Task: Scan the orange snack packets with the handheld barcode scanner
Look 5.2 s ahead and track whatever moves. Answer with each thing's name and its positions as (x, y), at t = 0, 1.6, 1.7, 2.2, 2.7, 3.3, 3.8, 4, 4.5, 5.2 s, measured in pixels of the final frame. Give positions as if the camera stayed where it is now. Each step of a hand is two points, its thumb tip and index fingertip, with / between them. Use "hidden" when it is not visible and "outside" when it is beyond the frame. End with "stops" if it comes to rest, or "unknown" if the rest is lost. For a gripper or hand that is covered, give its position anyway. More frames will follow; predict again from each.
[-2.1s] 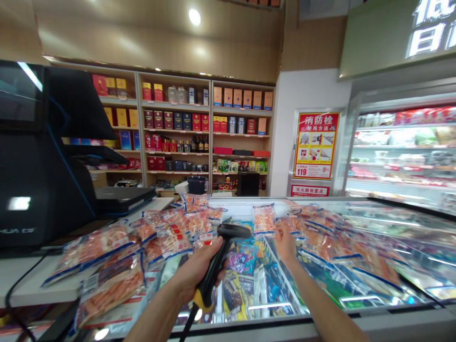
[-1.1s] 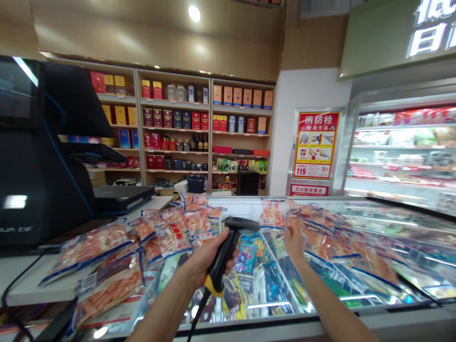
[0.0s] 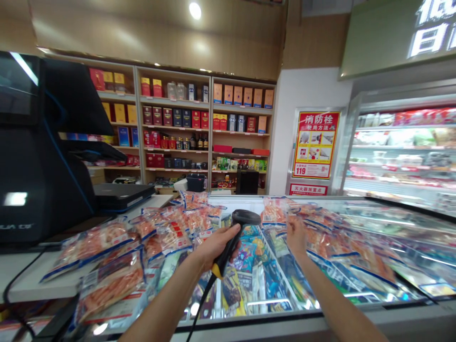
black and yellow barcode scanner: (231, 240) (167, 262) (164, 262) (155, 268) (170, 264) (216, 260) (203, 259) (189, 258) (182, 261) (142, 267)
orange snack packet: (274, 212) (264, 219) (264, 218) (264, 218) (264, 218) hidden hidden hidden hidden hidden
orange snack packet: (173, 237) (173, 237) (173, 237) (196, 259) (237, 224) (258, 223) (259, 224) (257, 226) (273, 227) (275, 230)
left hand: (239, 224)/(239, 238) (181, 244)/(182, 255) (178, 245)/(179, 257) (168, 250)/(169, 261) (179, 246)/(180, 263) (226, 241)/(225, 256) (213, 241)/(212, 256) (200, 241)/(200, 258) (192, 242)/(192, 259) (155, 246)/(154, 262)
right hand: (289, 223)/(287, 225) (267, 229)/(268, 225) (252, 234)/(253, 229) (204, 282)/(205, 250) (254, 228)/(249, 226) (271, 227)/(264, 227) (271, 226)/(267, 223) (264, 228)/(263, 218) (269, 232)/(267, 224) (218, 229)/(218, 225)

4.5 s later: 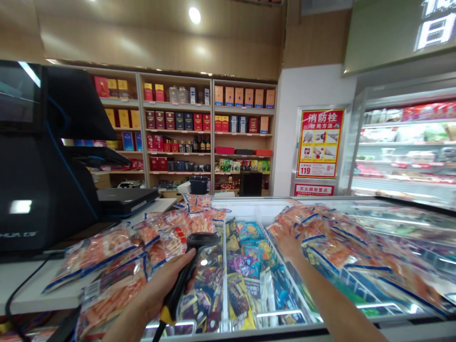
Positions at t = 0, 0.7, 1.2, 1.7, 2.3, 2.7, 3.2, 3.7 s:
black and yellow barcode scanner: (187, 271) (145, 277) (144, 282) (153, 286) (204, 277) (230, 269) (251, 265) (254, 253)
orange snack packet: (202, 224) (202, 224) (201, 232) (225, 226) (253, 220) (278, 224) (296, 219) (296, 219)
left hand: (197, 250)/(197, 267) (159, 254)/(158, 271) (156, 257)/(157, 274) (164, 261)/(162, 278) (213, 256)/(214, 273) (238, 249)/(237, 264) (257, 245)/(258, 259) unknown
right hand: (277, 236)/(274, 227) (223, 233)/(224, 228) (218, 233)/(215, 234) unknown

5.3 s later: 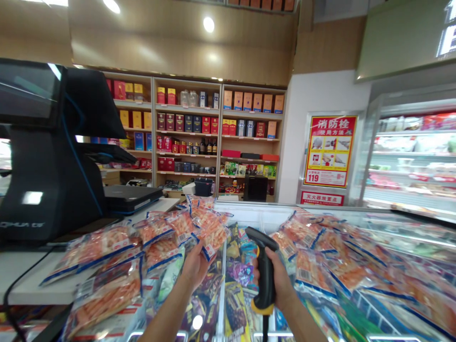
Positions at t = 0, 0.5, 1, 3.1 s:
black and yellow barcode scanner: (265, 266) (335, 256) (348, 260) (263, 276)
orange snack packet: (212, 237) (264, 246) (273, 249) hidden
left hand: (205, 242)/(208, 238) (256, 246)/(262, 245) unknown
right hand: (266, 248)/(257, 258) (331, 243)/(327, 250) (340, 246)/(341, 256) (262, 253)/(253, 268)

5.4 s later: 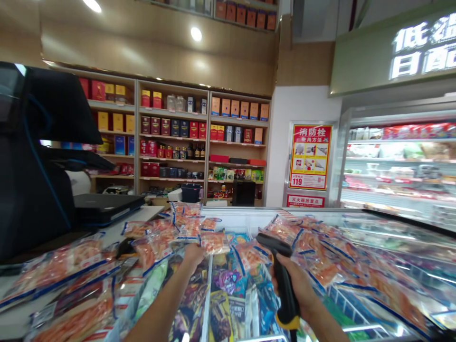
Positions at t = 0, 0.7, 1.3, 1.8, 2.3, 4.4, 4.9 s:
black and yellow barcode scanner: (281, 274) (242, 286) (277, 260) (325, 255) (296, 253) (246, 277) (283, 252)
orange snack packet: (213, 242) (195, 235) (219, 225) (276, 238) (273, 240) hidden hidden
orange snack packet: hidden hidden hidden hidden hidden (204, 236) (229, 237)
left hand: (205, 242)/(203, 241) (181, 232)/(182, 232) (205, 224)/(205, 223) (257, 230)/(255, 229) (224, 233)/(221, 230) (204, 241)/(203, 239) unknown
right hand: (277, 255)/(271, 267) (236, 263)/(232, 280) (272, 243)/(269, 255) (319, 238)/(319, 247) (291, 237)/(290, 249) (243, 251)/(235, 268) (279, 237)/(276, 246)

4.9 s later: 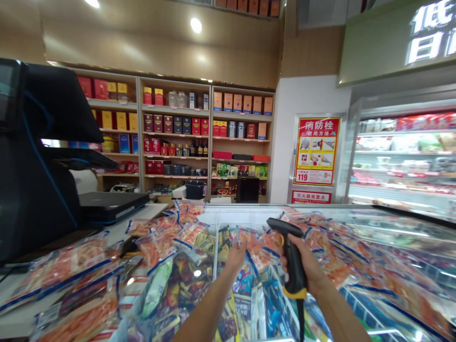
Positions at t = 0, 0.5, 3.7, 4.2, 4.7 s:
black and yellow barcode scanner: (291, 253) (291, 253) (258, 255) (229, 265) (268, 250)
orange snack packet: (234, 237) (259, 238) hidden hidden hidden
orange snack packet: hidden hidden hidden (174, 245) (212, 235)
right hand: (287, 237)/(284, 246) (286, 236)/(281, 244) (254, 238)/(253, 248) (225, 241)/(220, 254) (264, 232)/(262, 243)

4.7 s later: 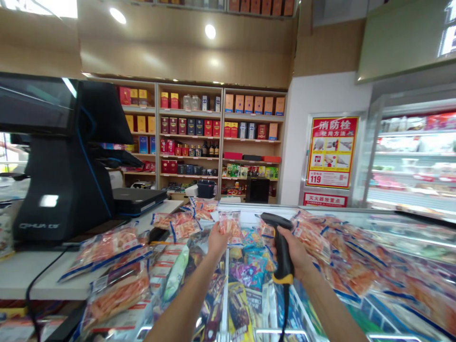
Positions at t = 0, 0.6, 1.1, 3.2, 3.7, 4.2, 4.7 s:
black and yellow barcode scanner: (281, 245) (331, 250) (321, 249) (242, 287) (242, 287) (260, 269) (304, 248)
orange snack packet: (229, 228) (274, 223) (271, 225) stops
orange snack packet: hidden hidden hidden (195, 257) (204, 242) (228, 244) (251, 246)
left hand: (230, 232)/(219, 222) (278, 228)/(269, 218) (274, 228)/(259, 216) (189, 252)/(188, 250) (203, 255)/(196, 234) unknown
right hand: (278, 228)/(276, 238) (324, 236)/(322, 244) (314, 234)/(312, 244) (237, 261)/(232, 278) (238, 260)/(231, 281) (256, 247)/(252, 260) (300, 233)/(299, 242)

